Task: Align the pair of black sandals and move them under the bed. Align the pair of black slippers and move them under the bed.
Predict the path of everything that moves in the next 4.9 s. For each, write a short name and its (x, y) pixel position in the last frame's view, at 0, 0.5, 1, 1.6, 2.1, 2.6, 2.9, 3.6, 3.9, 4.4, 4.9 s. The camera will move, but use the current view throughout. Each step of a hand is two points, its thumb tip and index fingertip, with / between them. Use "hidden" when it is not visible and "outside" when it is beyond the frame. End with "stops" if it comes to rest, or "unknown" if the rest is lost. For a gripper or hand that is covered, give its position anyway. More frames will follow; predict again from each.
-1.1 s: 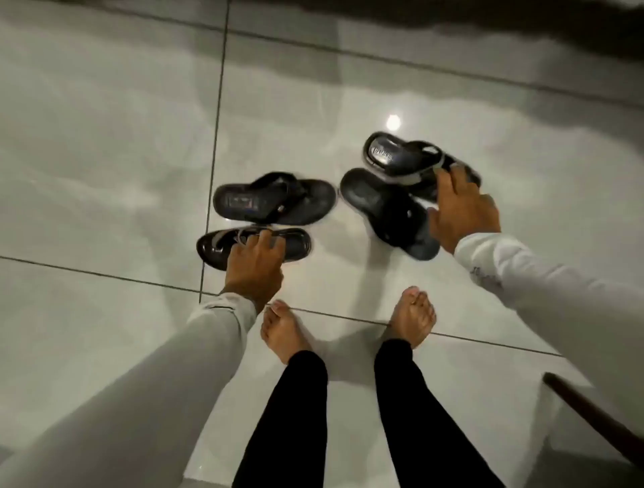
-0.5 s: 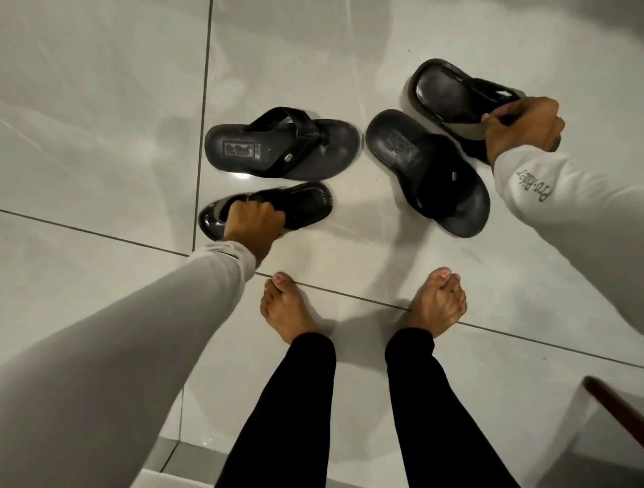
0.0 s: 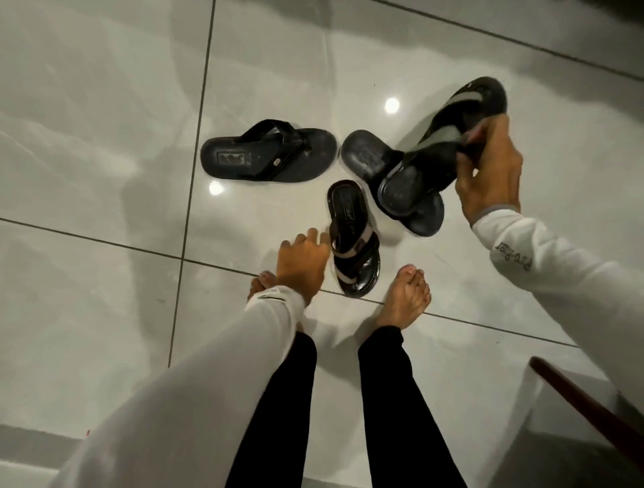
black sandal with grey straps: (353, 237) (353, 237) (351, 235) (322, 221) (284, 114) (254, 59) (261, 53) (283, 54) stops
black sandal with grey straps: (441, 147) (278, 230) (297, 213) (261, 217) (218, 87) (198, 33) (209, 26) (228, 45) stops
black flip-flop slipper: (269, 154) (269, 154) (269, 154) (269, 154) (269, 154) (269, 154) (269, 154) (269, 154) (272, 154) (288, 183) (343, 203)
black flip-flop slipper: (387, 179) (387, 179) (387, 179) (387, 179) (387, 179) (387, 179) (387, 179) (387, 179) (392, 176) (396, 183) (400, 194)
left hand: (311, 262)/(320, 233) (189, 286)/(185, 262) (279, 254)/(298, 230) (257, 241)/(261, 233) (206, 97)/(215, 83) (177, 21)/(186, 1) (189, 5)/outside (211, 85)/(214, 71) (300, 170)/(287, 158) (313, 193)/(300, 189) (367, 227)/(351, 218)
right hand: (471, 163)/(473, 141) (320, 238)/(291, 223) (358, 267)/(343, 236) (321, 248)/(315, 235) (278, 121)/(274, 104) (239, 37)/(239, 20) (251, 30)/(254, 8) (318, 111)/(334, 76) (371, 179)/(410, 166) (396, 191)/(427, 188) (412, 201)/(423, 212)

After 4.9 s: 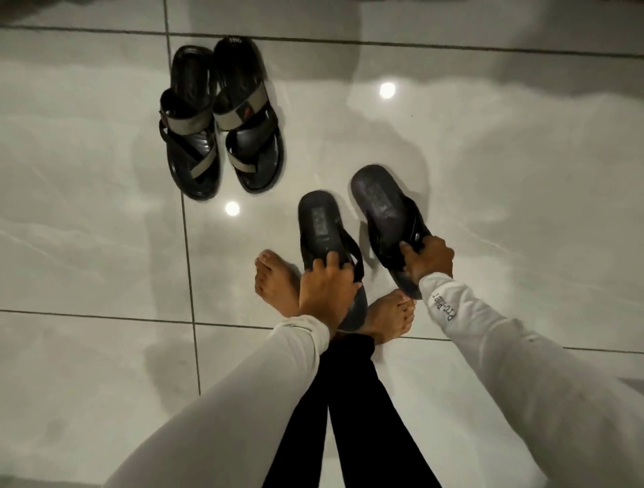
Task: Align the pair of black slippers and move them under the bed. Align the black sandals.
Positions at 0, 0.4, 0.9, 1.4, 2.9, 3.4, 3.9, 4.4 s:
black sandal with grey straps: (248, 115) (248, 115) (248, 115) (248, 115) (248, 115) (248, 115) (247, 127) (244, 129)
black flip-flop slipper: (331, 258) (328, 216) (328, 219) (431, 201) (548, 144) stops
black flip-flop slipper: (391, 229) (391, 207) (389, 211) (485, 200) (601, 144) (601, 144) hidden hidden
left hand: (357, 284)/(341, 273) (338, 259)/(343, 242) (340, 257)/(338, 244) (453, 235)/(452, 219) (476, 222)/(490, 177) (203, 157)/(184, 108) (212, 149)/(193, 112) (199, 118)/(199, 127)
right hand: (402, 245)/(416, 249) (383, 248)/(407, 239) (387, 244)/(381, 229) (500, 238)/(487, 217) (575, 224)/(566, 177) (313, 164)/(298, 124) (246, 156)/(252, 105) (254, 153)/(249, 104)

